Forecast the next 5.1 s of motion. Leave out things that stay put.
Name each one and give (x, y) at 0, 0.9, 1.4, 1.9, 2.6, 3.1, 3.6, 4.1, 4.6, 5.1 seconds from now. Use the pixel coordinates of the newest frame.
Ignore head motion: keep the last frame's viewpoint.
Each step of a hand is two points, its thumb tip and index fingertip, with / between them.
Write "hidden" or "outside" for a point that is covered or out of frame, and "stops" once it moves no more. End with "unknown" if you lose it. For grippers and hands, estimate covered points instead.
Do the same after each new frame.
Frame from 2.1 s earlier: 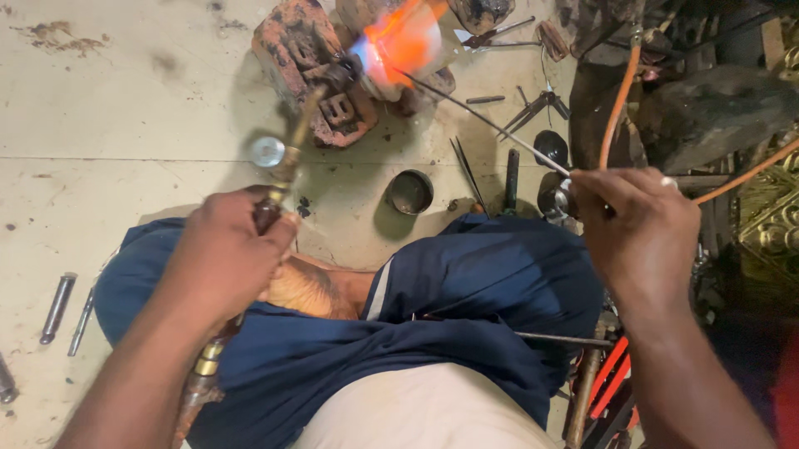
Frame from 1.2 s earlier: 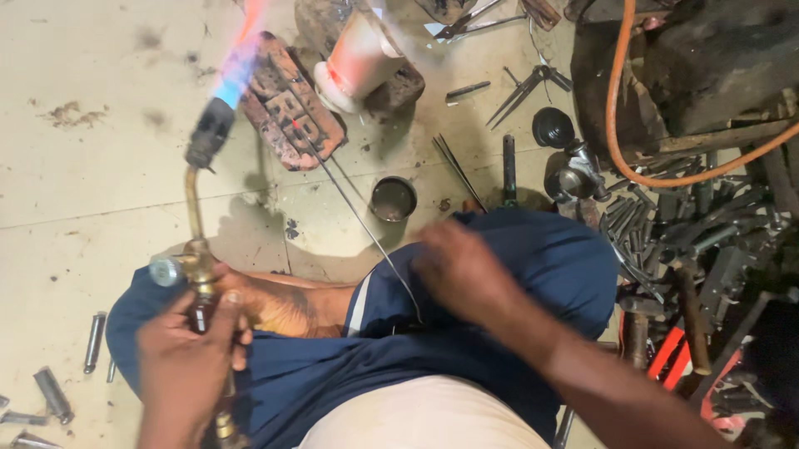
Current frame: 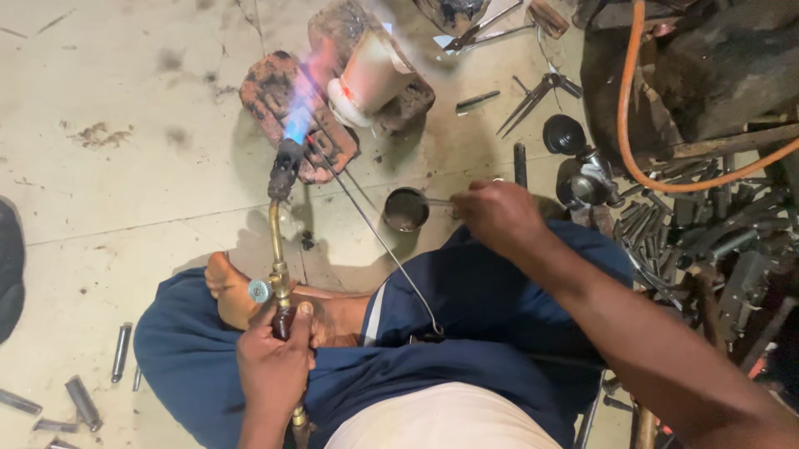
brass gas torch: (280, 284) (279, 285) (274, 284) (268, 280) (270, 275) (271, 273) (307, 279) (299, 247) (275, 218) (244, 208)
long metal tweezers: (447, 203) (431, 210) (440, 214) (386, 102) (378, 105) (377, 103) (447, 179) (465, 170) (394, 102) (371, 94)
left hand: (308, 307)/(299, 281) (307, 308)/(301, 279) (302, 312)/(296, 286) (298, 305)/(288, 278) (297, 302)/(291, 275) (298, 301)/(292, 275) (320, 313)/(314, 323) (303, 286)/(286, 273) (282, 256)/(274, 280) (266, 246)/(268, 266)
right hand: (462, 211)/(457, 204) (451, 213)/(446, 213) (457, 215)/(454, 209) (412, 113)/(407, 106) (407, 115)/(405, 120) (409, 113)/(405, 121) (471, 194)/(471, 198) (474, 185)/(477, 179) (420, 126)/(421, 115) (413, 121)/(407, 108)

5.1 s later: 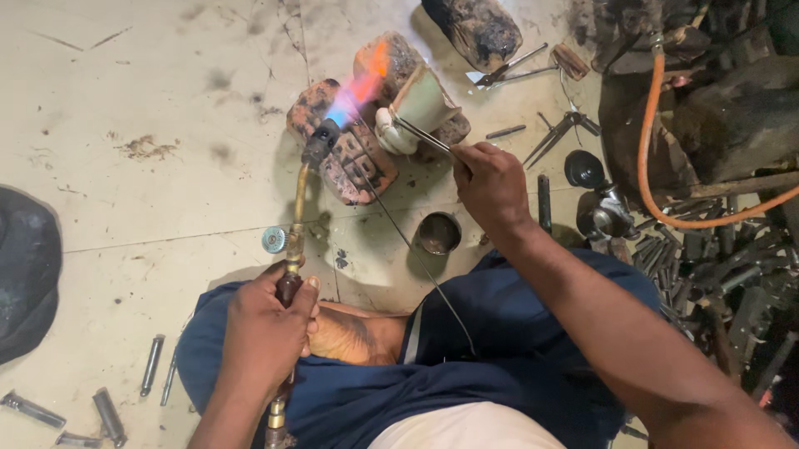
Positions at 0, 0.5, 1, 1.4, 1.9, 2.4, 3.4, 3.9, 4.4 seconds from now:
brass gas torch: (295, 243) (299, 249) (312, 249) (334, 250) (310, 219) (304, 199) (299, 201) (293, 207) (292, 209)
long thin metal rod: (418, 259) (418, 259) (418, 259) (418, 259) (418, 259) (422, 261) (564, 199) (509, 160) (498, 164)
long metal tweezers: (432, 140) (432, 146) (431, 141) (468, 231) (519, 224) (534, 232) stops
left hand: (314, 282)/(314, 301) (319, 288)/(317, 308) (330, 288)/(323, 312) (338, 295)/(328, 311) (314, 265)/(307, 282) (312, 238)/(296, 260) (307, 244)/(284, 272) (299, 249)/(279, 274) (298, 252)/(280, 275)
right hand: (456, 161)/(451, 149) (454, 162)/(450, 151) (452, 155)/(447, 145) (481, 235)/(479, 233) (514, 240)/(522, 225) (433, 305)/(435, 273) (612, 247)/(608, 226) (574, 204)/(554, 188) (561, 201)/(537, 182)

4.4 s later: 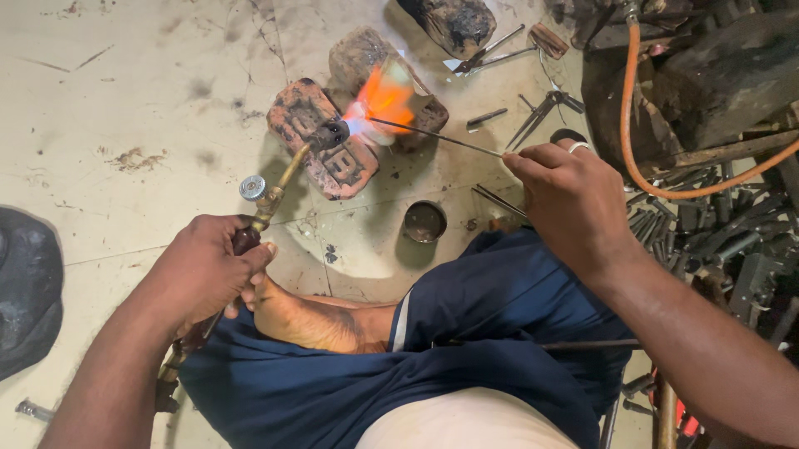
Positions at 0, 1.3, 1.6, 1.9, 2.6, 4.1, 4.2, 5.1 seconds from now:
long thin metal rod: (456, 142) (455, 125) (461, 133) (444, 137) (443, 140) (441, 140) (441, 141) (446, 146)
right hand: (530, 176)/(504, 160) (540, 162)/(525, 149) (545, 166)/(532, 155) (526, 166)/(511, 157) (520, 167)/(505, 158) (519, 167)/(504, 158) (519, 166)/(505, 157) (536, 179)/(523, 175)

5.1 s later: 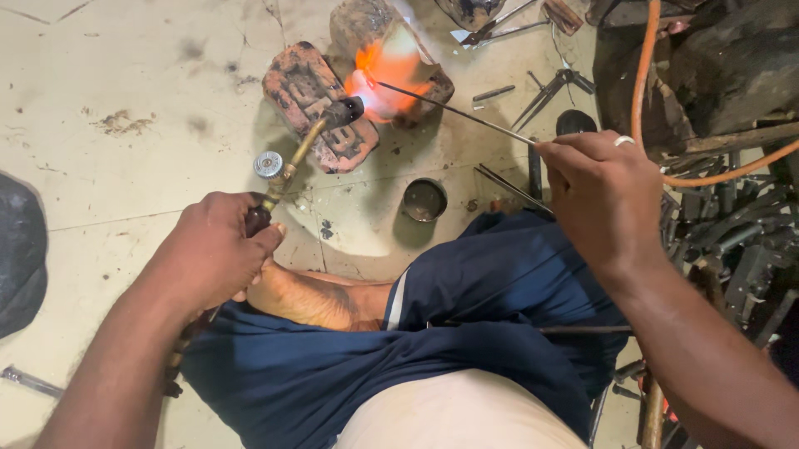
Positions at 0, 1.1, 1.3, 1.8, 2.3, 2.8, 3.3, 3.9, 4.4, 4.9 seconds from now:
right hand: (554, 157)/(541, 152) (541, 153)/(527, 143) stops

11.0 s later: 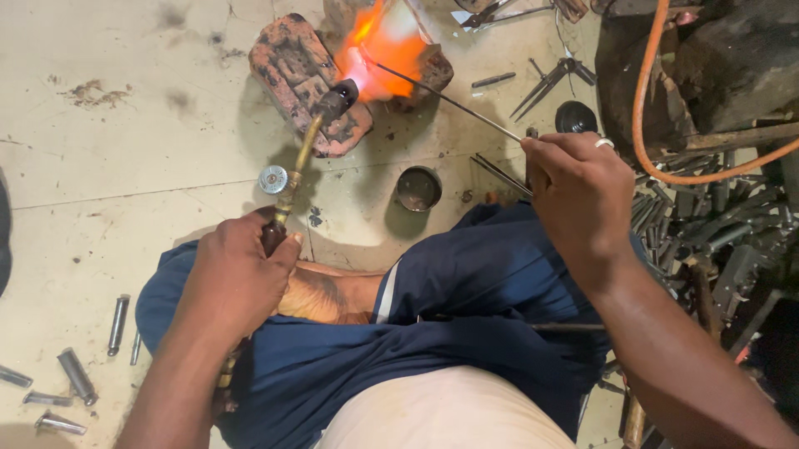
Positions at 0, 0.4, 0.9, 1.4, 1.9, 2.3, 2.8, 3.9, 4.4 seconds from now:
brass gas torch: (287, 197) (291, 202) (289, 208) (296, 214) (301, 219) (299, 217) (298, 218) (277, 201) (293, 203)
left hand: (296, 240)/(274, 247) (299, 243)/(280, 251) (304, 247)/(282, 266) (302, 254)/(284, 247) (313, 255)/(293, 253) (310, 255)/(292, 243) (310, 255)/(292, 249) (292, 244)/(274, 248) (304, 247)/(286, 243)
right hand: (535, 152)/(527, 147) (538, 165)/(532, 156) (543, 171)/(535, 158) (550, 165)/(550, 161) (530, 166)/(528, 159) (530, 164)/(528, 158) (529, 166)/(527, 157) (528, 161)/(527, 156) (527, 159)/(524, 155)

